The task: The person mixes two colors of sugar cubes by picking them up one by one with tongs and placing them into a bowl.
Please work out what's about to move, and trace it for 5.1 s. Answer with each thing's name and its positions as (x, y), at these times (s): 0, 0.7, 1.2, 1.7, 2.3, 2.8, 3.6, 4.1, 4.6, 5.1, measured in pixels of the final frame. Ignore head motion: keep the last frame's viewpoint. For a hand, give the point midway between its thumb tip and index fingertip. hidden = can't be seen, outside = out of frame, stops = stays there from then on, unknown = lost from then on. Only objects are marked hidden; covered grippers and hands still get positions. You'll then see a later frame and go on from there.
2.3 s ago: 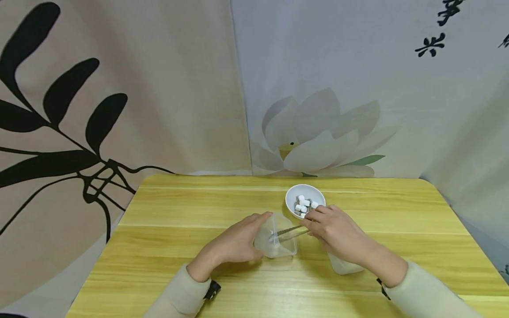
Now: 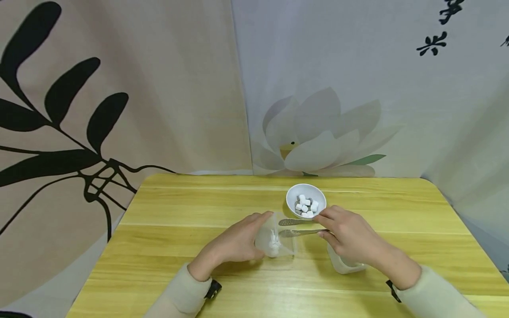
metal tongs: (307, 226) (295, 237) (295, 236) (307, 223) (329, 196) (331, 193) (322, 214) (308, 224) (299, 228) (298, 233)
white sugar cube: hidden hidden (273, 238) (283, 224) (304, 192) hidden hidden hidden hidden hidden
right hand: (311, 227) (299, 236) (299, 234) (314, 222) (334, 200) (336, 198) (327, 215) (311, 225) (304, 229) (300, 232)

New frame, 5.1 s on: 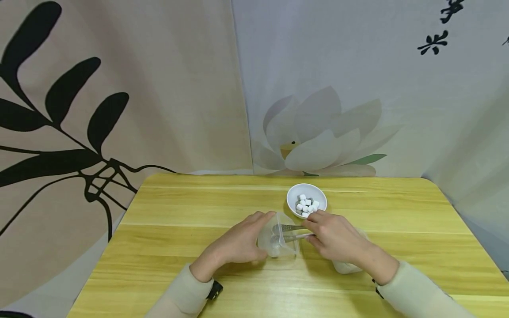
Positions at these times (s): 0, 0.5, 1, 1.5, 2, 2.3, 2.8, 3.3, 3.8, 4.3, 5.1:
metal tongs: (298, 232) (297, 232) (297, 232) (299, 231) (317, 216) (333, 201) (338, 198) (330, 215) (312, 232) (297, 236) (312, 219)
white sugar cube: hidden (275, 237) (275, 236) (276, 234) (292, 217) (307, 200) hidden hidden hidden hidden hidden
white sugar cube: hidden hidden hidden hidden hidden hidden hidden hidden hidden (275, 242) (286, 220)
right hand: (300, 231) (301, 231) (300, 230) (303, 229) (324, 220) (340, 207) (345, 203) (335, 217) (314, 231) (303, 235) (318, 221)

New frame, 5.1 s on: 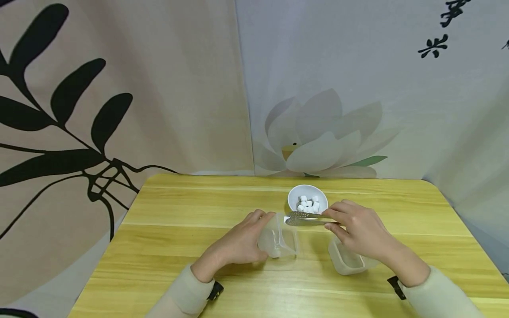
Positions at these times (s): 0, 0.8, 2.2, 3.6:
metal tongs: (313, 219) (331, 200) (303, 238) (316, 221)
white sugar cube: (287, 220) (305, 196) hidden hidden
white sugar cube: hidden hidden (276, 250) (292, 225)
right hand: (318, 221) (336, 205) (309, 236) (324, 221)

